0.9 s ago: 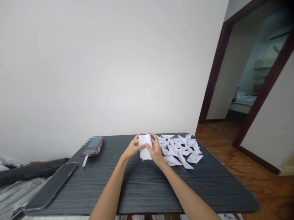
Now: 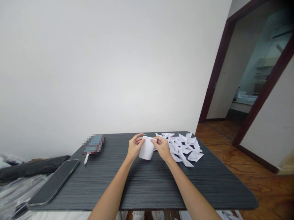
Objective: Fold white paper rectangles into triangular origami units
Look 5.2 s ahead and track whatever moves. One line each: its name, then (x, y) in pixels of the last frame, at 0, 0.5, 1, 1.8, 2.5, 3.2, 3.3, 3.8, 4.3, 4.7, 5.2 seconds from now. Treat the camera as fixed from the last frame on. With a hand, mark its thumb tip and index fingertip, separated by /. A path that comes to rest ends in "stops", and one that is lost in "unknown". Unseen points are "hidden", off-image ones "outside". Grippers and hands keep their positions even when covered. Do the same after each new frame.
white paper sheet: (147, 148) (147, 149) (147, 150) (147, 149) (140, 146) (138, 142) (140, 142) (145, 148) (145, 148) (149, 144) (151, 145)
left hand: (146, 140)/(144, 135) (145, 140)/(146, 137) (145, 140)/(146, 138) (143, 139)/(143, 137) (136, 136)/(137, 135) (130, 135)/(130, 132) (132, 135)/(131, 133) (147, 145)/(152, 144) (124, 134)/(126, 133) (143, 140)/(144, 140) (144, 141)/(145, 140)
right hand: (152, 140)/(152, 141) (152, 141)/(151, 141) (152, 141)/(152, 139) (151, 143)/(149, 144) (146, 153)/(147, 155) (146, 148)/(143, 147) (146, 147)/(144, 148) (152, 144)/(149, 148) (154, 143)/(152, 147) (154, 140)/(157, 134) (154, 142)/(151, 139)

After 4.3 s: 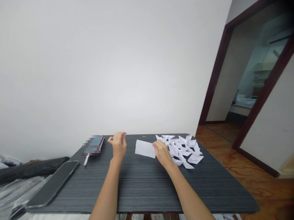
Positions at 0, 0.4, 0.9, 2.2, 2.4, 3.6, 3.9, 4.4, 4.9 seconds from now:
white paper sheet: (146, 149) (149, 145) (151, 146) (154, 147) (154, 147) (156, 158) (153, 152) (146, 149) (154, 148)
left hand: (125, 135)/(126, 134) (144, 141)/(145, 141) (144, 142)/(145, 141) (150, 144)/(151, 150) (149, 145)/(151, 150) (153, 153)/(152, 161) (148, 147)/(147, 154) (144, 141)/(144, 148) (148, 147)/(151, 144)
right hand: (155, 144)/(152, 148) (155, 141)/(157, 136) (155, 143)/(151, 140) (158, 145)/(153, 142) (159, 145)/(153, 142) (152, 148)/(152, 153) (154, 146)/(154, 151) (154, 144)/(154, 149) (157, 141)/(156, 144)

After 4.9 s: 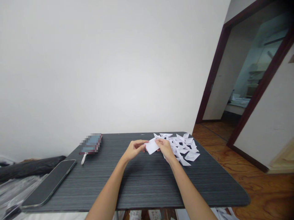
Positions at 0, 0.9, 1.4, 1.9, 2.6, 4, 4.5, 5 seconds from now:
left hand: (147, 146)/(149, 142) (146, 143)/(148, 140) (147, 144)/(147, 144) (147, 145)/(148, 139) (149, 145)/(148, 136) (145, 146)/(144, 153) (145, 144)/(148, 143) (145, 144)/(147, 143)
right hand: (155, 140)/(154, 142) (153, 141)/(152, 143) (153, 141)/(153, 142) (154, 141)/(156, 144) (152, 143)/(155, 142) (151, 145)/(151, 147) (153, 145)/(149, 144) (153, 144)/(149, 142)

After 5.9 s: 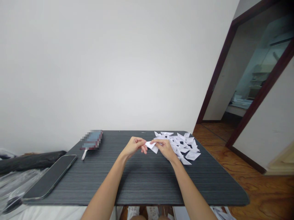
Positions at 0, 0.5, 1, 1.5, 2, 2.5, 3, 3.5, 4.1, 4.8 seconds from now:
white paper sheet: (152, 146) (152, 145) (152, 147) (150, 145) (149, 145) (149, 146) (144, 154) (144, 161) (143, 157) (143, 158)
left hand: (147, 141)/(147, 148) (148, 142)/(148, 146) (148, 143)/(149, 148) (147, 140)/(149, 140) (146, 140)/(147, 140) (147, 140)/(146, 141) (146, 147)/(144, 146) (143, 167)/(146, 159) (144, 161)/(145, 160) (138, 163)/(143, 159)
right hand: (155, 143)/(150, 144) (156, 143)/(150, 142) (153, 142)/(150, 143) (152, 141)/(150, 140) (150, 143)/(150, 142) (150, 144)/(150, 143) (147, 151)/(148, 147) (146, 156)/(144, 156) (145, 162)/(141, 159) (149, 159)/(148, 162)

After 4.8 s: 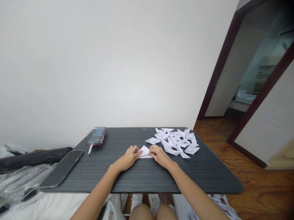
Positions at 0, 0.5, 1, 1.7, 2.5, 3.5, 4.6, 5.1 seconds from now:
white paper sheet: (145, 153) (144, 152) (144, 153) (145, 153) (145, 149) (146, 150) (145, 150) (145, 141)
left hand: (140, 157)/(145, 153) (143, 156)/(146, 156) (139, 152)/(141, 151) (139, 157)/(141, 157) (142, 149)/(141, 149) (141, 151)/(142, 151) (135, 156)/(139, 156) (140, 142)/(140, 140)
right hand: (150, 153)/(149, 156) (149, 155)/(145, 157) (150, 151)/(150, 151) (153, 159)/(150, 155) (150, 149)/(150, 149) (151, 151)/(150, 153) (156, 154)/(152, 154) (150, 143)/(148, 143)

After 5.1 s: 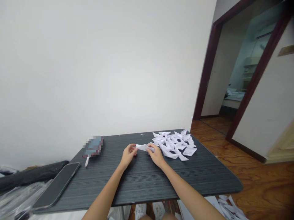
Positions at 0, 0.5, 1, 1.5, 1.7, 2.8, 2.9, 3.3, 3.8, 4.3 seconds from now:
white paper sheet: (143, 147) (144, 148) (144, 150) (146, 152) (148, 151) (145, 145) (145, 145) (143, 153) (142, 160) (142, 160)
left hand: (138, 149)/(137, 147) (139, 149)/(141, 149) (139, 149)/(141, 148) (140, 149)/(142, 147) (141, 151)/(144, 149) (138, 147)/(138, 146) (138, 146)/(138, 146) (136, 157)/(136, 157) (135, 168)/(136, 167) (135, 169)/(135, 167)
right hand: (147, 149)/(145, 150) (148, 149)/(147, 145) (151, 147)/(149, 145) (152, 149)/(152, 148) (153, 146)/(153, 146) (151, 145)/(150, 146) (151, 144)/(150, 148) (150, 152)/(151, 153) (151, 164)/(150, 166) (152, 166)/(150, 162)

